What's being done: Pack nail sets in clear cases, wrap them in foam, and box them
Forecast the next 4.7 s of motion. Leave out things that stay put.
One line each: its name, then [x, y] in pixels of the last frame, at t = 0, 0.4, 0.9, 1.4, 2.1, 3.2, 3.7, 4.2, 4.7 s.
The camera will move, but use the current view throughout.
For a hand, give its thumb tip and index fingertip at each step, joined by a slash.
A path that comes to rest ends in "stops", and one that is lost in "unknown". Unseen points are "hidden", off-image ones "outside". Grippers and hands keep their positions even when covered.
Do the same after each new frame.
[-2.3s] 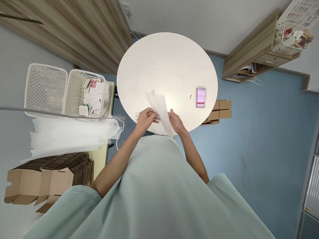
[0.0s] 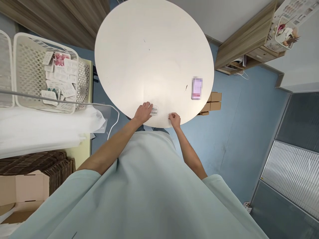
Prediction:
white foam sheet: [159, 103] [155, 99] [152, 99] [152, 99] [153, 99] [149, 96] [149, 95] [150, 98] [150, 99]
left hand: [152, 115]/[153, 105] [154, 113]/[152, 104] [146, 110]/[146, 110] [146, 109]/[145, 110] [152, 121]/[155, 109] [146, 107]/[143, 103] [146, 104]/[145, 99] [148, 112]/[148, 102] [148, 105]/[146, 102]
right hand: [170, 113]/[170, 115] [157, 113]/[157, 115] [146, 113]/[146, 116] [154, 111]/[157, 112] [153, 109]/[156, 115] [155, 106]/[156, 104] [153, 104]/[150, 100] [153, 111]/[149, 104] [152, 104]/[152, 101]

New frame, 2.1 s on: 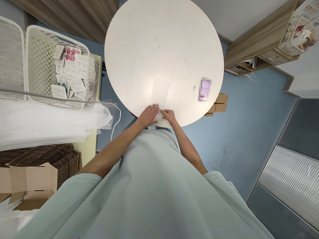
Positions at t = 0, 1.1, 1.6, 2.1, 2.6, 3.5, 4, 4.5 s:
white foam sheet: [159, 98] [157, 94] [156, 93] [157, 97] [157, 98] [153, 97] [137, 100] [136, 102]
left hand: [158, 120]/[161, 108] [152, 106]/[150, 102] [152, 103]/[152, 98] [154, 111]/[154, 101] [154, 104]/[153, 100] [152, 106]/[150, 101] [134, 109]/[133, 101] [141, 118]/[139, 111]
right hand: [159, 108]/[162, 114] [161, 105]/[162, 104] [159, 103]/[156, 99] [159, 110]/[156, 103] [159, 103]/[158, 100] [158, 101]/[158, 96] [140, 107]/[141, 101] [150, 112]/[149, 113]

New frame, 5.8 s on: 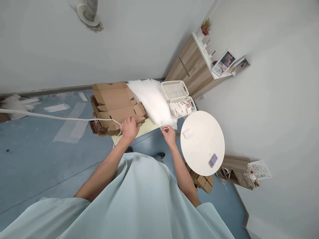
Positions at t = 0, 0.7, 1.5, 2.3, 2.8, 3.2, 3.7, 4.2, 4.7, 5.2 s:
brown cardboard mailer box: [121, 116] [121, 115] [120, 103] [201, 118] [208, 143] [201, 147] stops
left hand: [139, 124]/[136, 119] [133, 117]/[133, 120] [132, 119]/[138, 118] [191, 130]/[201, 131] [197, 152]/[201, 155] [190, 154]/[192, 156] [186, 150]/[188, 148] [185, 151]/[189, 147] [188, 149]/[191, 142] [189, 145]/[190, 142]
right hand: [162, 129]/[162, 129] [142, 127]/[140, 124] [139, 127]/[139, 126] [213, 131]/[213, 130] [212, 157]/[211, 158] [202, 161]/[202, 162] [202, 153]/[204, 151] [194, 153]/[202, 148] [191, 156]/[199, 149] [192, 156]/[199, 149]

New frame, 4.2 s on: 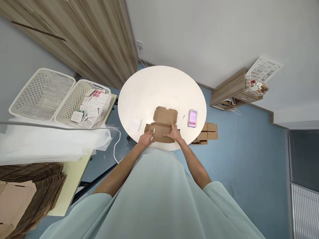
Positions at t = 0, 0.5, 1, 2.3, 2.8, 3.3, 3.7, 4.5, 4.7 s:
left hand: [153, 141]/[155, 132] [154, 136]/[153, 126] [149, 134]/[149, 128] [152, 133]/[153, 131] [150, 132]/[152, 130] [150, 132]/[153, 131] [157, 135]/[155, 125] [154, 138]/[155, 124] [154, 138]/[155, 124]
right hand: [164, 135]/[170, 120] [163, 140]/[168, 124] [163, 140]/[168, 124] [161, 142]/[167, 124] [161, 142]/[166, 124] [160, 143]/[166, 124] [161, 142]/[166, 124] [176, 136]/[176, 136] [175, 136]/[175, 137]

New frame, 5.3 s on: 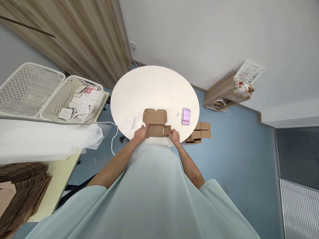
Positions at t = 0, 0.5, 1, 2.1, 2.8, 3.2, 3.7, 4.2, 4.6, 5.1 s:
white foam sheet: [129, 123] [129, 123] [129, 123] [129, 122] [136, 124] [151, 130] [158, 131] stops
left hand: [148, 136]/[149, 123] [149, 136]/[149, 123] [150, 138]/[151, 124] [133, 124]/[125, 120] [135, 126]/[133, 124] [151, 131]/[145, 130] [156, 133]/[153, 131] [156, 135]/[156, 131] [156, 136]/[156, 132] [147, 121]/[143, 115]
right hand: [170, 132]/[169, 133] [162, 131]/[164, 132] [166, 133]/[166, 134] [168, 132]/[169, 134] [166, 131]/[166, 133] [156, 132]/[159, 131] [161, 132]/[162, 132] [162, 134]/[160, 131] [160, 135]/[158, 132] [170, 122]/[171, 119]

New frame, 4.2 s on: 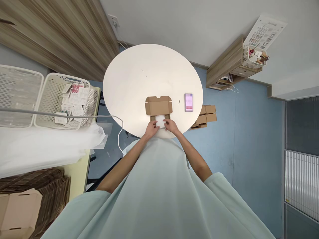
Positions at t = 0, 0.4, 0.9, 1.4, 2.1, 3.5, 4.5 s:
brown cardboard mailer box: [159, 112] [159, 112] [159, 112] [159, 113] [162, 117] [162, 120] [162, 116]
left hand: [159, 127]/[158, 122] [159, 128]/[159, 124] [148, 113]/[142, 107] [151, 110]/[146, 102] [156, 121]/[153, 110] [153, 129]/[154, 124] [152, 124]/[151, 119]
right hand: [166, 124]/[162, 121] [164, 126]/[161, 122] [172, 111]/[172, 108] [168, 105]/[169, 101] [170, 119]/[169, 110] [171, 128]/[170, 124] [171, 122]/[170, 121]

